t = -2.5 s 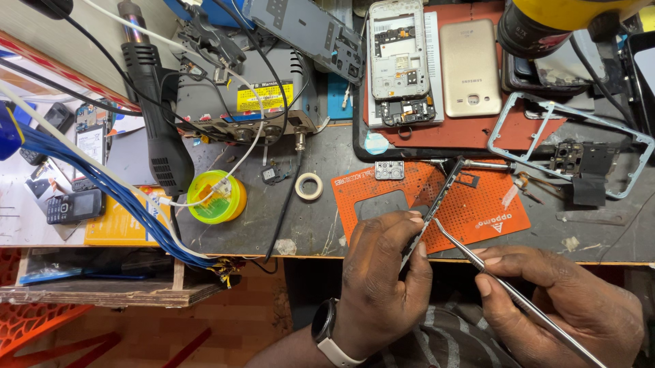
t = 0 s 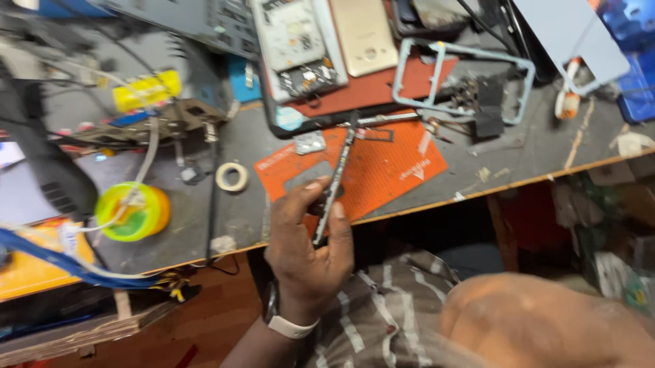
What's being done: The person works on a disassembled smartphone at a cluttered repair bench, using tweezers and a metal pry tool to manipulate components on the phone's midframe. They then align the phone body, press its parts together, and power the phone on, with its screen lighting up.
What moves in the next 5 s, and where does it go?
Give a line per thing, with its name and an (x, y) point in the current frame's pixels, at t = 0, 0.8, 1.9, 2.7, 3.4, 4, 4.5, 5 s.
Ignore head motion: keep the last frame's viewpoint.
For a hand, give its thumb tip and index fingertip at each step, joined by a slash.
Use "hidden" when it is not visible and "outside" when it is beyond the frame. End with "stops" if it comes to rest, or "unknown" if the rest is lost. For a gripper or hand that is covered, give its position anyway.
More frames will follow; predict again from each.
black disassembled smartphone: (335, 186) (340, 162) (369, 186) (349, 186) (351, 185) (347, 187) (358, 183) (360, 181)
curved metal tweezers: hidden (437, 262) (474, 187) (467, 126) (442, 102) (437, 114) (443, 102) (441, 78)
left hand: (336, 205)/(313, 183) (341, 185)/(325, 163) (343, 215)/(334, 191) (342, 208)/(337, 193) (344, 199)/(338, 196) (338, 211)/(337, 195) (345, 208)/(343, 198) (347, 213)/(344, 199)
right hand: outside (431, 272)/(432, 266) (429, 194)/(424, 172) (427, 163)/(411, 155) (394, 149)/(384, 140) (397, 152)/(391, 144) (412, 113)/(390, 127) (426, 87)/(422, 86)

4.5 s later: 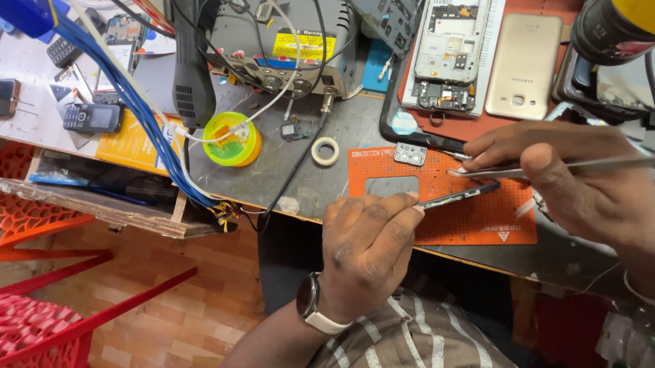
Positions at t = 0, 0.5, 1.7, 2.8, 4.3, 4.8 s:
curved metal tweezers: (568, 168) (568, 140) (547, 195) stops
right hand: (532, 164)/(490, 165) (546, 142)/(542, 139) (508, 216)/(512, 186) (509, 219)/(513, 190) (510, 218)/(514, 195) (510, 219)/(513, 196)

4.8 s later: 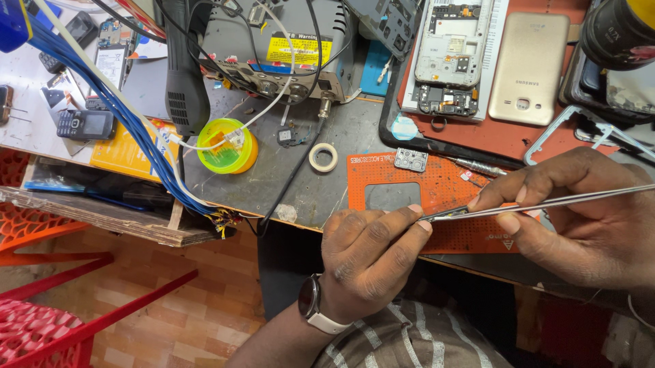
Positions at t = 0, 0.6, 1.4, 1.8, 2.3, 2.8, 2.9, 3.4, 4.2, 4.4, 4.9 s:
black disassembled smartphone: (438, 215) (438, 215) (438, 215) (438, 214) (438, 214) (434, 213) (434, 211) (435, 202) stops
curved metal tweezers: (553, 202) (553, 202) (554, 202) (554, 204) (555, 202) outside outside outside outside stops
left hand: (420, 230)/(425, 224) (421, 228)/(425, 224) (419, 230)/(424, 224) (420, 229)/(425, 225) (420, 228)/(424, 224) (409, 226)/(418, 219) (408, 222)/(417, 217) (410, 216)/(418, 208) (413, 221)/(421, 214) stops
right hand: (514, 225)/(516, 202) (515, 224)/(519, 195) (514, 227)/(519, 196) (513, 227)/(518, 198) (516, 229)/(520, 200) outside outside outside outside/(636, 304) (654, 306)/(639, 305) (651, 310)/(641, 308)

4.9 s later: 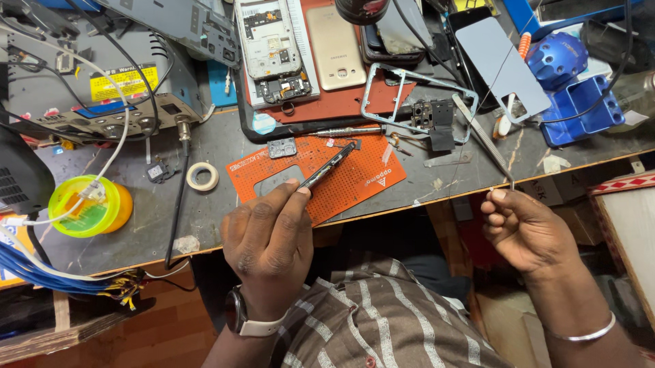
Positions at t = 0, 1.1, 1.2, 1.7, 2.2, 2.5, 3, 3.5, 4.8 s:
black disassembled smartphone: (315, 177) (319, 181) (316, 185) (335, 188) (340, 187) (338, 185) stops
left hand: (302, 202)/(303, 189) (304, 200)/(297, 184) (305, 202)/(290, 185) (318, 207)/(302, 194) (328, 211)/(309, 191) stops
right hand: (501, 195)/(496, 196) (486, 210)/(477, 212) (465, 213)/(457, 215) (363, 202)/(352, 202) (361, 198)/(351, 199) (358, 198)/(348, 199) stops

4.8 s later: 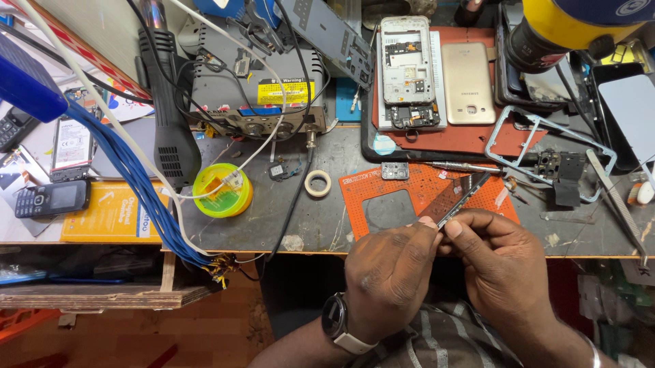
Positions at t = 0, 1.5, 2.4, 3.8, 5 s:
black disassembled smartphone: (446, 213) (450, 216) (452, 216) (454, 218) (467, 217)
left hand: (436, 238)/(431, 219) (438, 243)/(437, 232) (440, 245)/(440, 235) (441, 246)/(437, 227) (453, 255)/(442, 255)
right hand: (457, 228)/(446, 230) (467, 227)/(456, 230) (471, 228)/(459, 231) (474, 229)/(458, 218) (467, 238)/(454, 208)

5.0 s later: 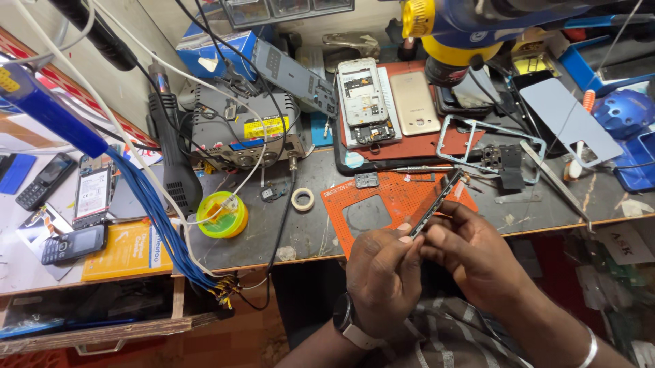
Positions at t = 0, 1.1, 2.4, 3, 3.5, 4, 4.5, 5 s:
black disassembled smartphone: (431, 210) (385, 187) (387, 188) (388, 187) (390, 186) (396, 188) stops
left hand: (420, 241)/(407, 239) (403, 226)/(374, 176) (412, 225)/(373, 172) stops
right hand: (437, 229)/(426, 209) (411, 196)/(398, 197) (412, 195)/(398, 195) (416, 194)/(398, 194) (491, 190)/(494, 190) (505, 196)/(515, 188) (483, 181)/(487, 174) (473, 188)/(481, 194)

